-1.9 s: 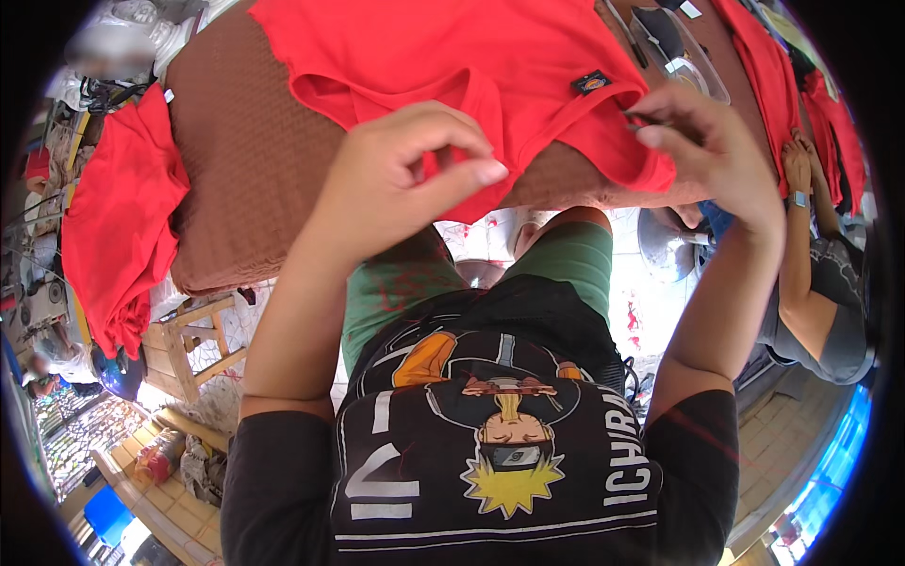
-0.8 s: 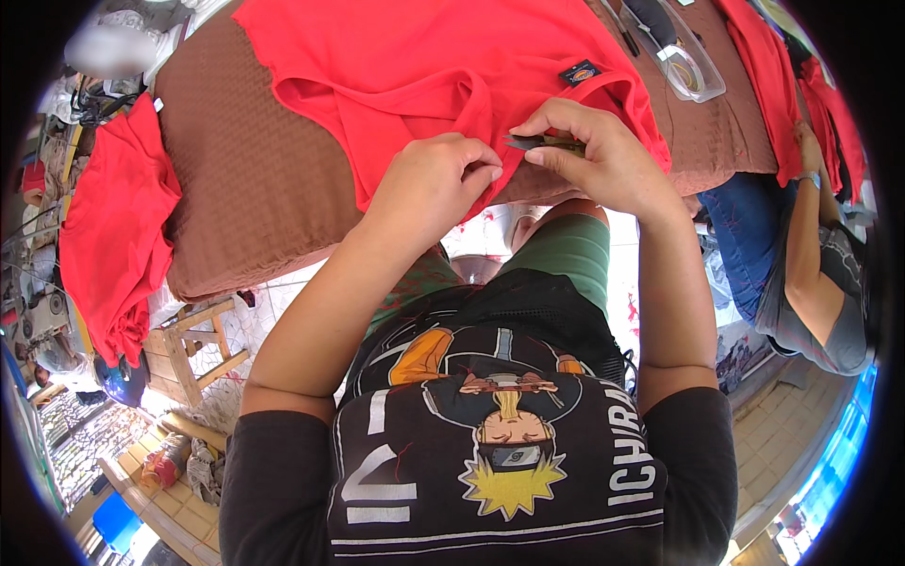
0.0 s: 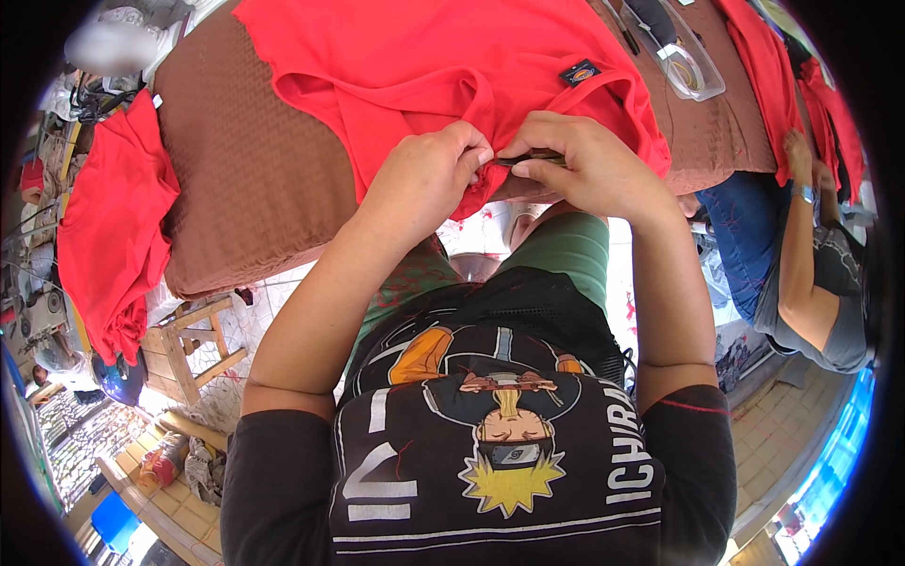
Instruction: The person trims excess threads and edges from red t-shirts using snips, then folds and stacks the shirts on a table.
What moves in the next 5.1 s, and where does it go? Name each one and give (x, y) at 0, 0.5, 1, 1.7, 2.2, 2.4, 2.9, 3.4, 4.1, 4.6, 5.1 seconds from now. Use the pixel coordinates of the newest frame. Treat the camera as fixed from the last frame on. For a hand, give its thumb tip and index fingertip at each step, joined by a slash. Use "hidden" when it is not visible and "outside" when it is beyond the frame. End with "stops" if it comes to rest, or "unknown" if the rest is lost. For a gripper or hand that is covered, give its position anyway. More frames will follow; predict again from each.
yellow-green thread snips with black blades: (532, 160) (553, 146) (539, 157) (536, 148) (525, 156) (531, 152) (528, 152) (539, 137) (528, 155) (526, 155) (514, 153)
left hand: (476, 156)/(472, 155) (475, 186)/(462, 199) (481, 184)/(478, 162) (370, 106)/(390, 113) (462, 152)/(462, 135) (449, 132)/(449, 125) (463, 132)/(470, 129) (481, 139)/(486, 138) (481, 131)/(487, 138) stops
right hand: (526, 168)/(513, 154) (542, 161)/(533, 137) (520, 174)/(510, 150) (509, 162)/(509, 147) (502, 170)/(509, 161) (506, 165)/(514, 158) (494, 162)/(497, 152) (499, 136)/(502, 135) (515, 171)/(512, 151) (511, 168)/(509, 153) (502, 164)/(508, 144)

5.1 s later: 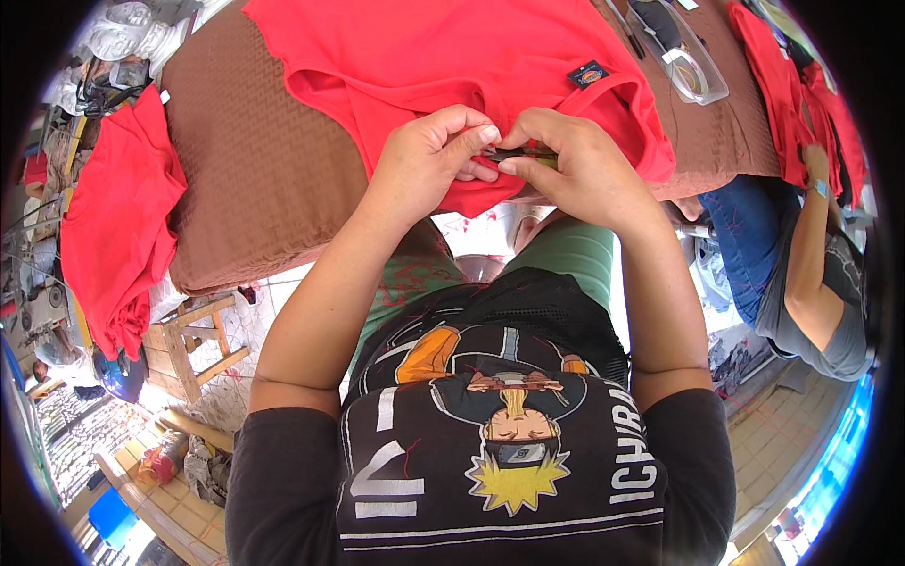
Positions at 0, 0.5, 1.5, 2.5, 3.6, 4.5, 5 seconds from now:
red t-shirt with dark logo patch: (458, 71) (458, 67) (446, 53) (475, 19) (468, 40) (503, 65) (503, 65)
yellow-green thread snips with black blades: (523, 154) (522, 159) (559, 152) (676, 66) (589, 104) (566, 139) (566, 141)
left hand: (489, 128)/(498, 134) (493, 131)/(501, 133) (482, 190)/(472, 161) (470, 85)/(486, 81) (470, 201)/(477, 197) (444, 218)/(441, 205) (434, 115)/(450, 101)
right hand: (511, 165)/(517, 145) (510, 167)/(519, 147) (526, 188)/(525, 131) (638, 61)/(634, 55) (592, 109)/(573, 82) (547, 141)/(538, 104) (545, 141)/(536, 106)

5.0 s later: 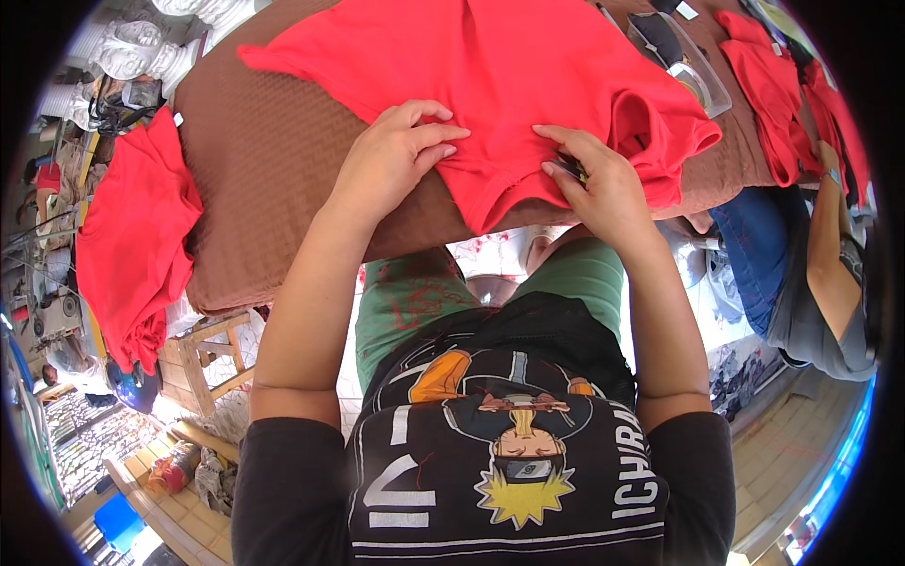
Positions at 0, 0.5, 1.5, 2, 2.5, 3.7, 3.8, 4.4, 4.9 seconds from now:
yellow-green thread snips with black blades: (573, 167) (573, 168) (514, 182) (543, 156) (539, 172) (534, 162) (525, 172) (571, 135) (589, 153)
left hand: (444, 144)/(459, 130) (440, 193)/(447, 182) (457, 215)/(465, 207) (429, 199)/(412, 212) (464, 176)/(464, 170) (465, 206)/(456, 181) (473, 202)/(465, 181) (463, 265)/(454, 249) (484, 186)/(494, 176)
right hand: (552, 168)/(542, 132) (552, 169)/(545, 130) (504, 194)/(499, 174) (520, 171)/(519, 137) (498, 181)/(506, 172) (530, 175)/(533, 153) (529, 181)/(530, 161) (570, 148)/(571, 127) (583, 165)/(582, 139)

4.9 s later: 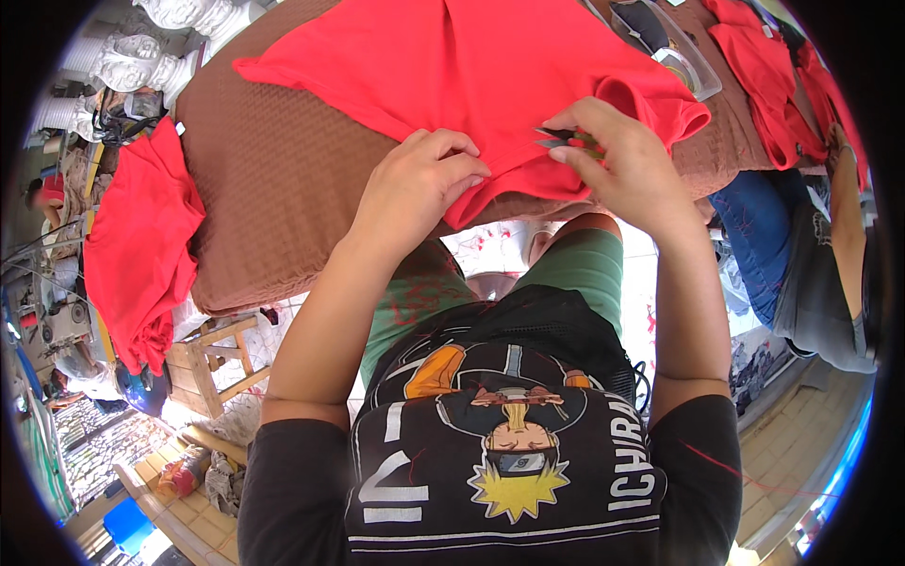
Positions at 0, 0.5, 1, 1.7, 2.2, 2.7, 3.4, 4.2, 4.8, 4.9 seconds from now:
yellow-green thread snips with black blades: (570, 140) (522, 153) (503, 164) (540, 171) (529, 173) (550, 175) (546, 172) (707, 121) (549, 171) (545, 172)
left hand: (469, 179)/(478, 168) (459, 157)/(461, 150) (471, 168)/(471, 159) (468, 180)/(478, 153) (468, 167)/(468, 150) (463, 158)/(461, 147) (486, 182)/(492, 149) (488, 167)/(487, 166) stops
right hand: (564, 152)/(562, 126) (517, 163)/(514, 148) (506, 170)/(508, 154) (519, 179)/(513, 160) (502, 189)/(508, 171) (504, 206)/(507, 180) (497, 189)/(507, 192) (666, 136)/(670, 115) (545, 184)/(540, 158) (540, 187)/(538, 160)

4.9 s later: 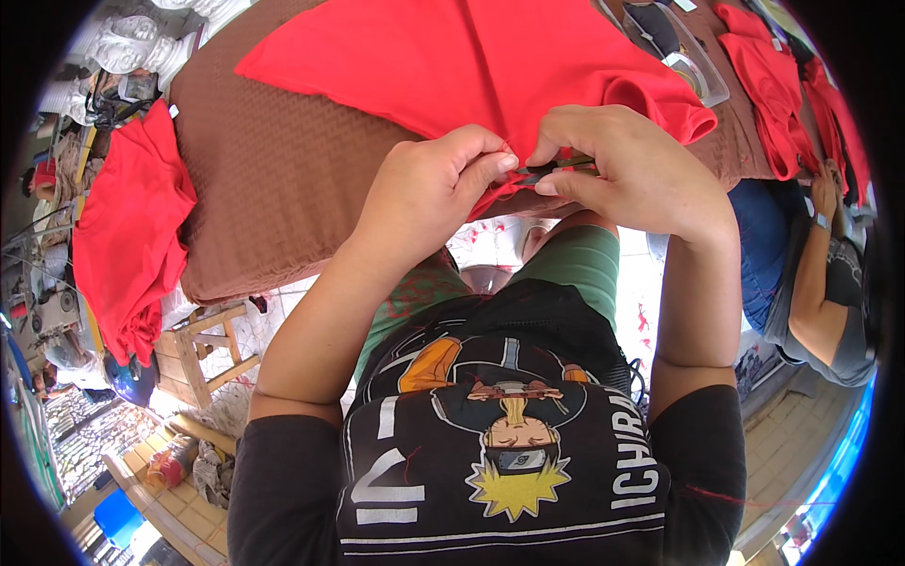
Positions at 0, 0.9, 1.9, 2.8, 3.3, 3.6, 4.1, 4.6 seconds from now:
yellow-green thread snips with black blades: (556, 170) (603, 168) (583, 129) (537, 151) (587, 126) (575, 156) (550, 128) (554, 128)
left hand: (504, 161)/(497, 158) (472, 236)/(443, 229) (476, 150)/(487, 114) (462, 131)/(470, 128) (427, 257)/(432, 234) (492, 201)/(483, 169) (514, 227)/(523, 209) (510, 242)/(510, 233)
right hand: (550, 185)/(548, 157) (585, 191)/(575, 150) (528, 124)/(534, 111) (527, 163)/(525, 132) (570, 133)/(570, 104) (553, 163)/(542, 122) (535, 136)/(535, 123) (536, 137)/(533, 125)

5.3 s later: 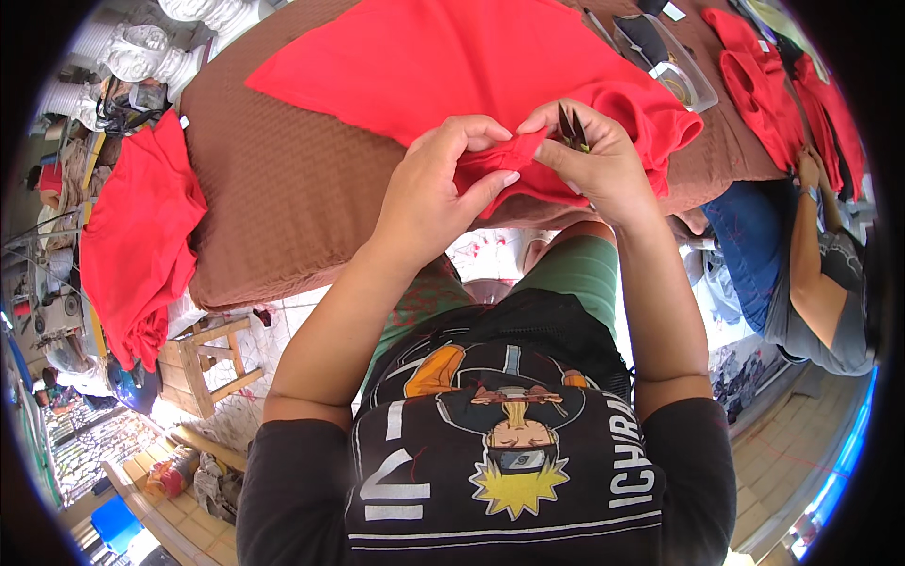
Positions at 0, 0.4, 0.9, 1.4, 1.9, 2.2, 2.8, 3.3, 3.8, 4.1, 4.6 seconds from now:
red t-shirt with dark logo patch: (492, 82) (488, 83) (490, 84) (488, 79) (494, 80) (494, 80) (457, 64) (476, 83) (452, 80) stops
yellow-green thread snips with black blades: (573, 132) (566, 148) (538, 157) (567, 146) (734, 94) (736, 100) hidden hidden (658, 89) (644, 120) (620, 168)
small white fabric strip: hidden hidden hidden hidden (682, 169) (682, 169) (612, 397) (644, 255) (648, 153) hidden hidden
left hand: (505, 183)/(501, 136) (489, 161)/(489, 122) (491, 166)/(489, 126) (419, 112)/(402, 75) outside (394, 562)/(436, 554) (279, 90)/(273, 68) (349, 129)/(342, 108) (263, 143)/(258, 127) (282, 136)/(279, 121) (274, 140)/(303, 136)
right hand: (529, 148)/(521, 132) (540, 159)/(543, 123) (527, 173)/(523, 137) (549, 153)/(556, 119) (721, 103)/(740, 82) (725, 113)/(742, 94) (691, 520)/(672, 523) (671, 346)/(645, 325) (645, 92)/(650, 84) (798, 117)/(798, 109) (607, 185)/(619, 184)

